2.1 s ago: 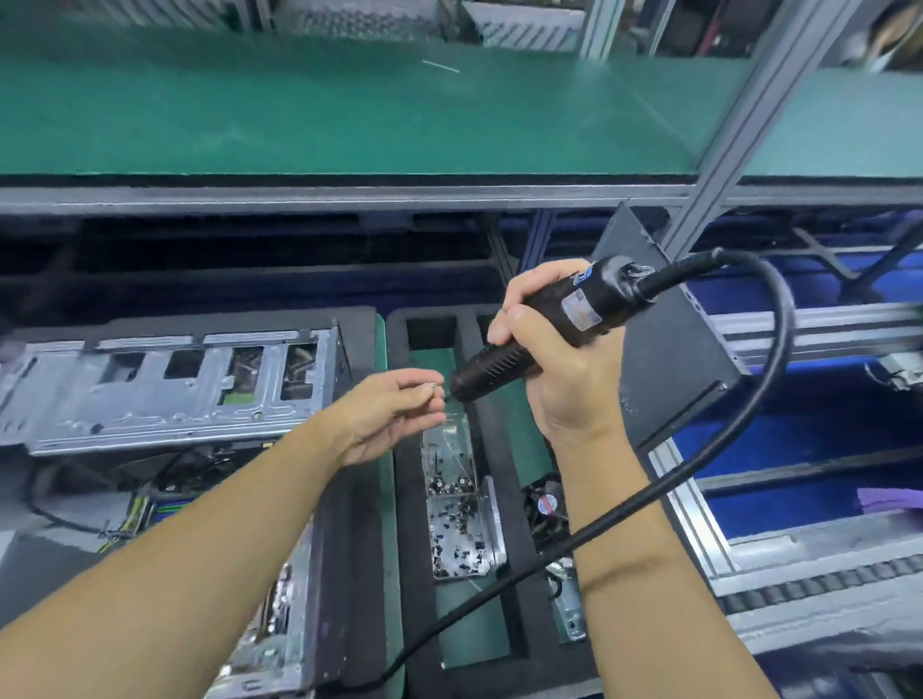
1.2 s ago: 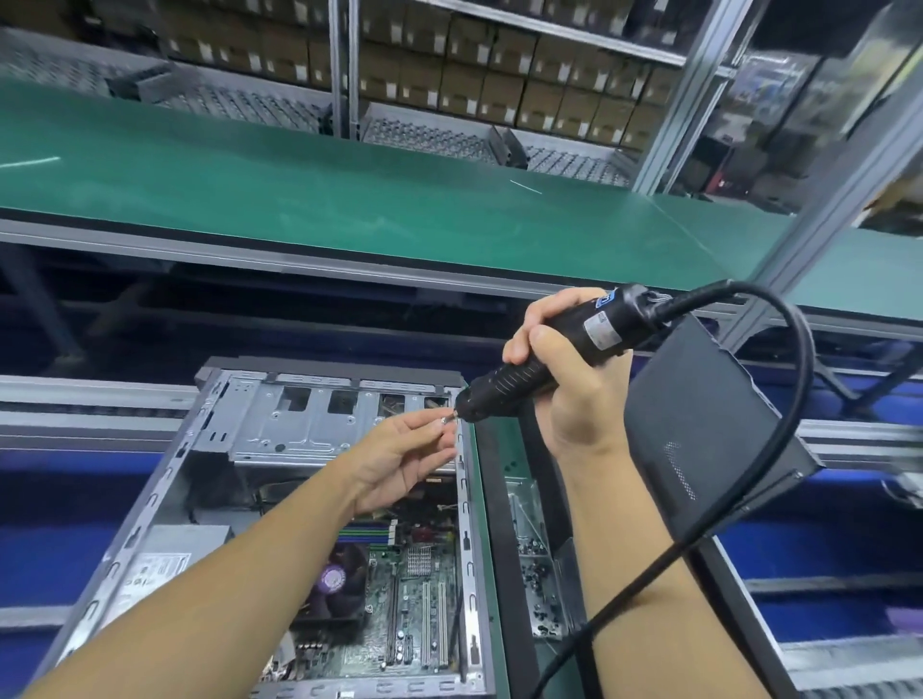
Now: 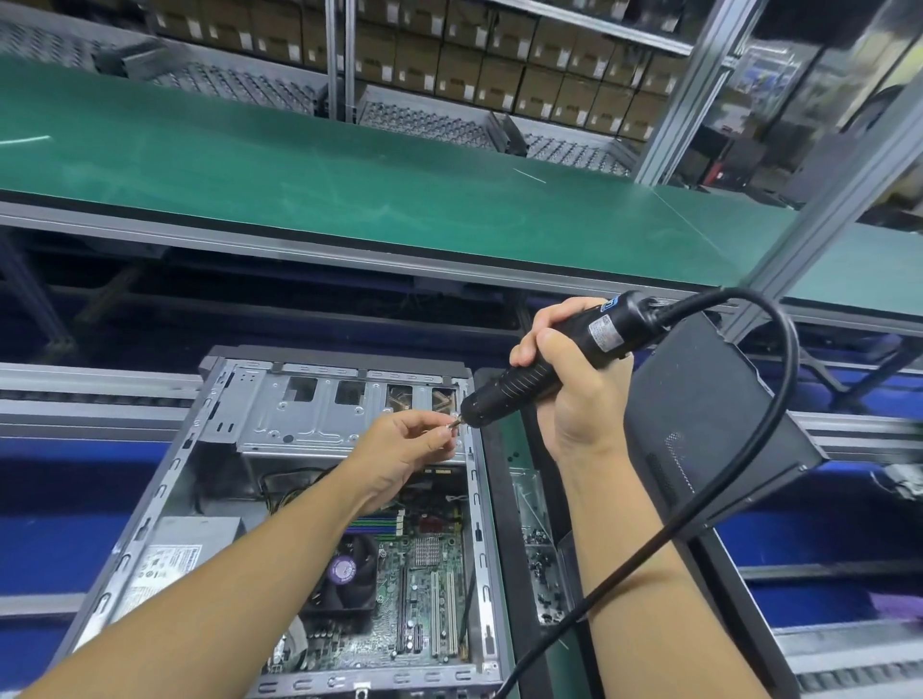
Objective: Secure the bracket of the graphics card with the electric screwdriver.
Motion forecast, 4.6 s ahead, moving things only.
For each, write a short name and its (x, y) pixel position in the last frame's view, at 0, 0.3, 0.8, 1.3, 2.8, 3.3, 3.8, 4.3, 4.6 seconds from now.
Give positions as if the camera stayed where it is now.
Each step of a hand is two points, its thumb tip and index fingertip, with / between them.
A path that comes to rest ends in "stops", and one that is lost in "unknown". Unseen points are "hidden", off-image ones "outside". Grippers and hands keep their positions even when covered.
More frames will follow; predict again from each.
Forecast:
black corded electric screwdriver: (562, 357) (556, 357) (555, 351) (536, 329) (484, 331) stops
small silver screw: (454, 424) (454, 425) (454, 416) (450, 394) (453, 411) stops
left hand: (449, 436)/(457, 427) (449, 438)/(455, 427) (426, 415)/(427, 413) (422, 441)/(393, 458) (432, 449)/(421, 460) (432, 449)/(421, 462) (432, 450)/(422, 464) (431, 448)/(418, 465) (432, 466)/(417, 475)
right hand: (531, 334)/(549, 318) (526, 332)/(542, 315) (525, 328)/(541, 314) (511, 310)/(526, 295) (458, 323)/(460, 316) (457, 320)/(460, 312) stops

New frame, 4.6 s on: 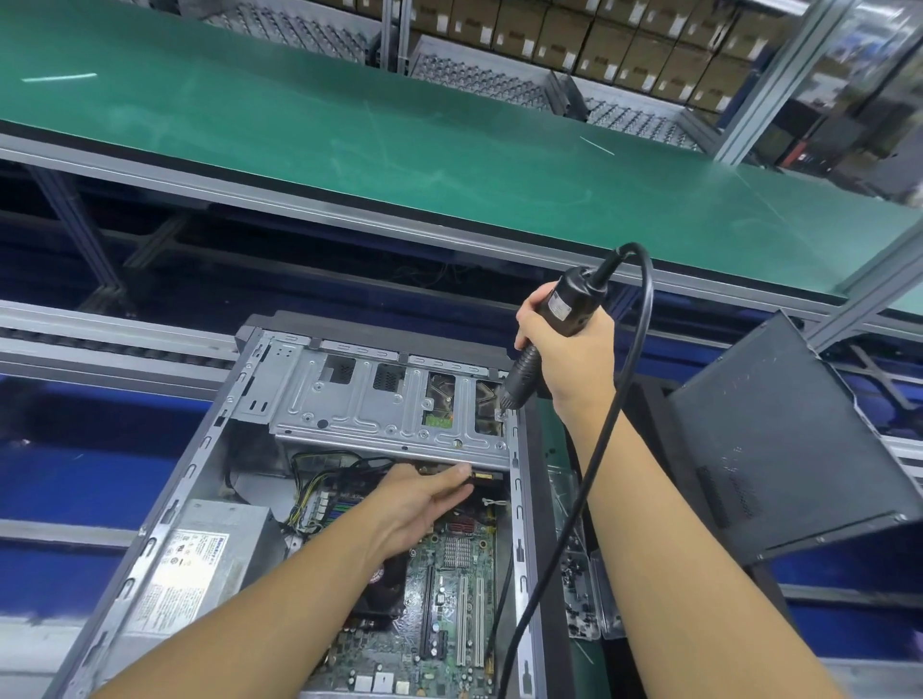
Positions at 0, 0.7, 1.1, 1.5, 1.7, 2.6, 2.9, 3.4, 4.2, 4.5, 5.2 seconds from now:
black corded electric screwdriver: (549, 336) (597, 286) (651, 330) (716, 370) (757, 396) (779, 520) (777, 523) (779, 533) (810, 520) stops
small silver screw: hidden hidden hidden hidden hidden hidden hidden hidden (614, 542) (635, 546) (642, 550)
left hand: (473, 470)/(453, 472) (474, 478)/(437, 454) (476, 480)/(455, 471) (472, 475)/(415, 505) (533, 440)/(489, 472) (584, 578)/(585, 582) (572, 590)/(589, 597) (583, 574)/(593, 578) (611, 552)/(607, 537) (637, 559)/(629, 537) (644, 565)/(641, 548)
right hand: (521, 314)/(530, 303) (560, 260)/(572, 245) (620, 299)/(631, 292) (678, 337)/(700, 333) (717, 366)/(744, 364) (740, 493)/(766, 491) (737, 497)/(764, 494) (741, 506)/(766, 503) (773, 491)/(801, 488) (776, 487)/(805, 483) (772, 494)/(797, 486)

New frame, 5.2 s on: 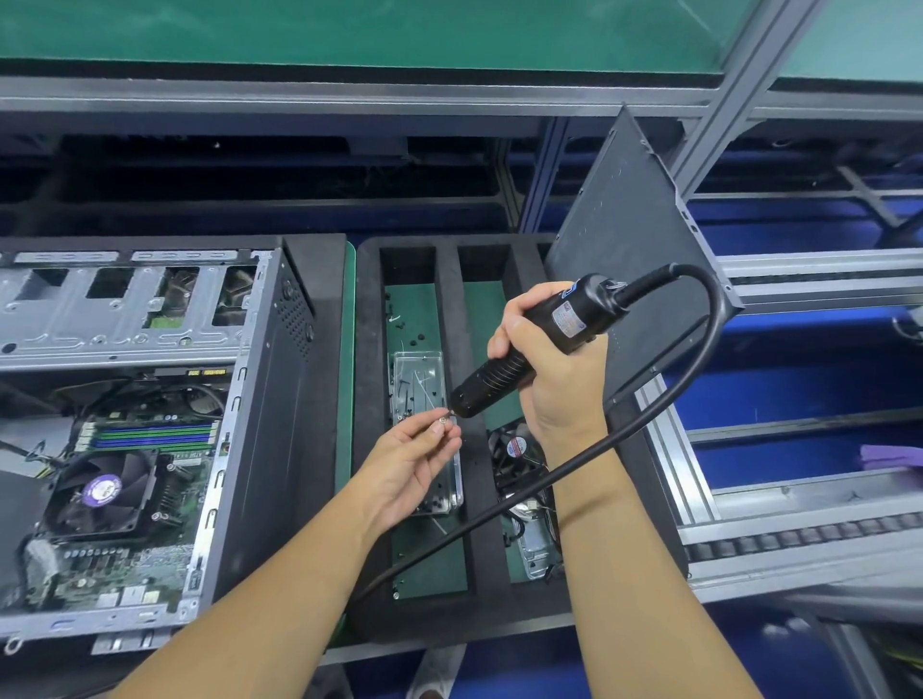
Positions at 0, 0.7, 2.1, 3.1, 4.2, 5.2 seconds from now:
black corded electric screwdriver: (538, 343) (544, 341) (29, 116) (58, 153) (3, 149) outside
small silver screw: (448, 418) (444, 406) (154, 284) (169, 305) stops
left hand: (446, 432)/(452, 415) (441, 413)/(453, 411) (96, 332)/(132, 360) (151, 320)/(187, 336) (159, 325)/(191, 338) (157, 334)/(177, 360)
right hand: (504, 321)/(518, 304) (512, 320)/(530, 303) outside (32, 139)/outside outside outside

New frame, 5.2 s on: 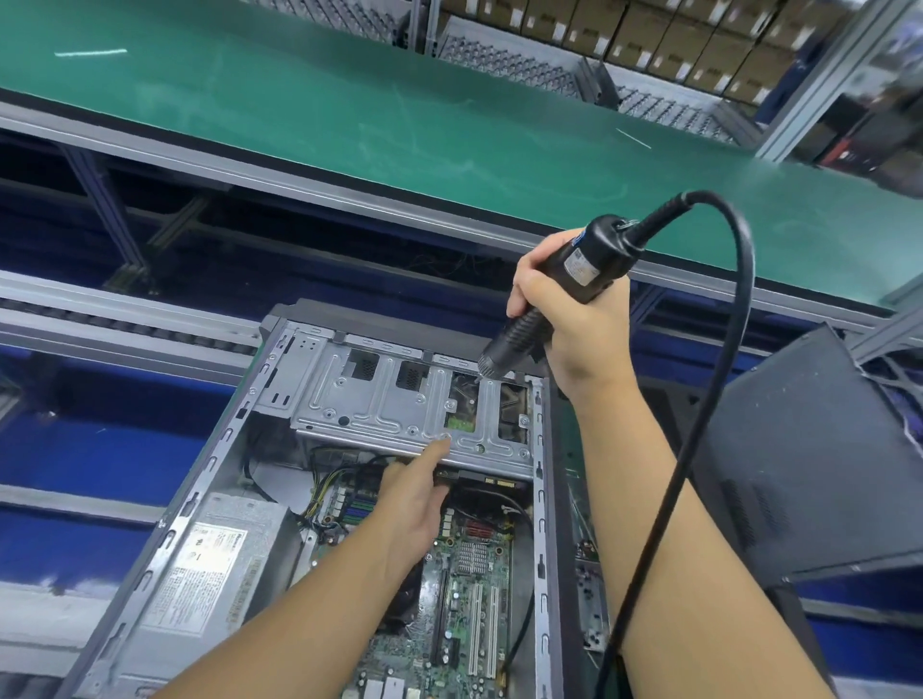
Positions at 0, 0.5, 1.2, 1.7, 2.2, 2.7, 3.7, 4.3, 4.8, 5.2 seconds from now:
black corded electric screwdriver: (560, 295) (728, 406) outside (828, 588) (814, 594) (806, 596) (912, 512) (799, 483) (766, 470) (700, 447)
small silver screw: hidden hidden hidden hidden hidden hidden (607, 501) (585, 487) (568, 490) (537, 478)
left hand: (456, 435)/(424, 447) (462, 467)/(416, 459) (632, 542)/(646, 543) (572, 585)/(571, 572) (572, 587)/(565, 569) (573, 586)/(567, 569) (606, 505)/(618, 494) (581, 505)/(592, 487) (560, 503)/(574, 487) (530, 486)/(540, 452)
right hand: (517, 277)/(530, 261) (688, 368)/(718, 357) (870, 528)/(908, 527) (779, 559)/(826, 559) (774, 562)/(806, 560) (767, 567)/(796, 565) (856, 469)/(909, 461) (747, 434)/(788, 424) (720, 424)/(750, 408) (657, 407)/(683, 390)

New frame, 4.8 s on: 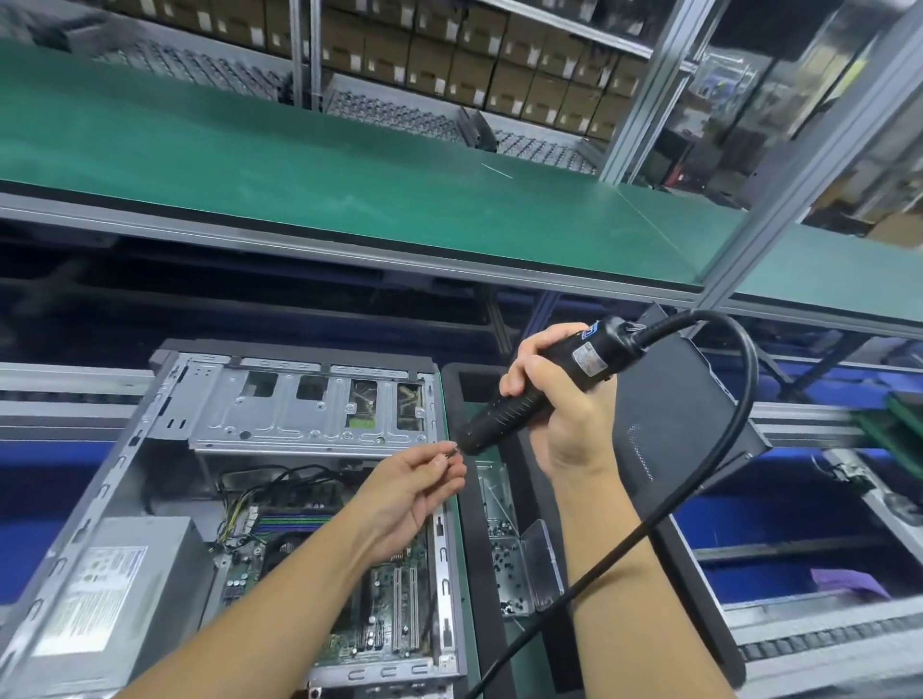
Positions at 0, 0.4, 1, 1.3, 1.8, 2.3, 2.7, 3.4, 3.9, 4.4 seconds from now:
black corded electric screwdriver: (551, 383) (509, 376) (481, 344) (477, 348) (469, 353) (456, 353) (449, 350) (446, 349) (446, 352) (460, 309)
small silver screw: (453, 454) (432, 450) (415, 425) (424, 427) (423, 433) stops
left hand: (447, 466)/(458, 451) (420, 456)/(427, 427) (372, 448)/(342, 471) (388, 450)/(382, 470) (391, 444)/(370, 461) (389, 441)/(365, 463) (388, 441)/(374, 461) stops
right hand: (519, 358)/(534, 342) (478, 354)/(491, 337) (451, 325)/(461, 313) (453, 331)/(461, 320) (445, 336)/(453, 323) (428, 341)/(429, 327) (422, 340)/(423, 329) (416, 337)/(419, 326) (415, 339)/(415, 323) (424, 296)/(428, 285)

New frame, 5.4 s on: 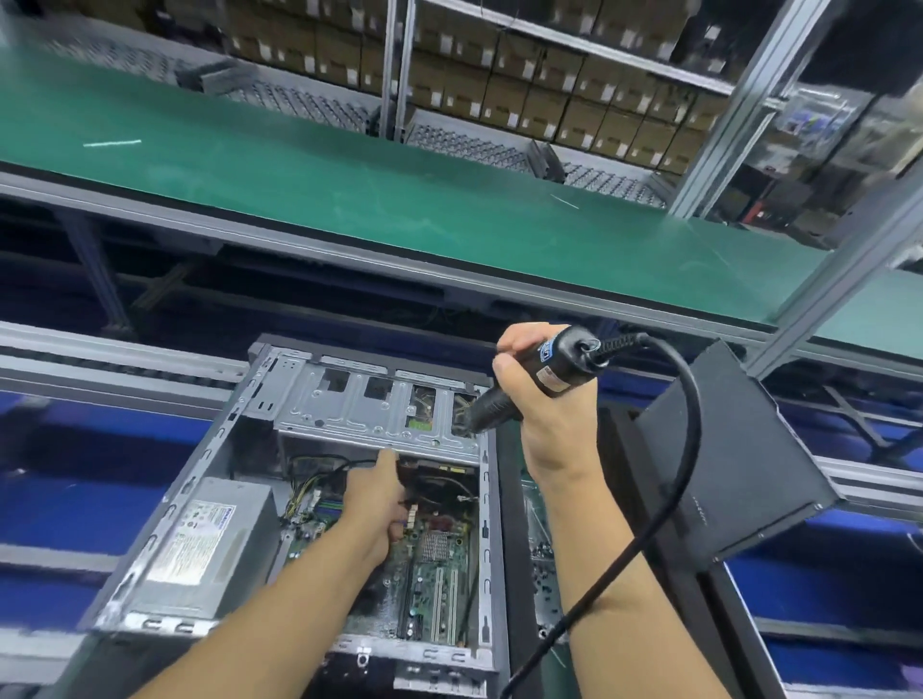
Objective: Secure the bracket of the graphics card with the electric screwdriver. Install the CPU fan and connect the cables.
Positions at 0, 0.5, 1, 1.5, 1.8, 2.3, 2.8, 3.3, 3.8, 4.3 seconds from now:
black corded electric screwdriver: (534, 379) (370, 550) outside outside outside outside hidden hidden hidden hidden
left hand: (392, 455)/(393, 476) (346, 468)/(364, 488) outside outside outside outside (182, 489)/(205, 477) (557, 466)/(567, 462) (648, 530)/(655, 519) (654, 563)/(667, 573)
right hand: (495, 361)/(511, 344) (310, 578)/(325, 505) outside outside outside outside (190, 553)/(176, 541) (580, 495)/(574, 483) (690, 569)/(680, 545) (657, 602)/(657, 591)

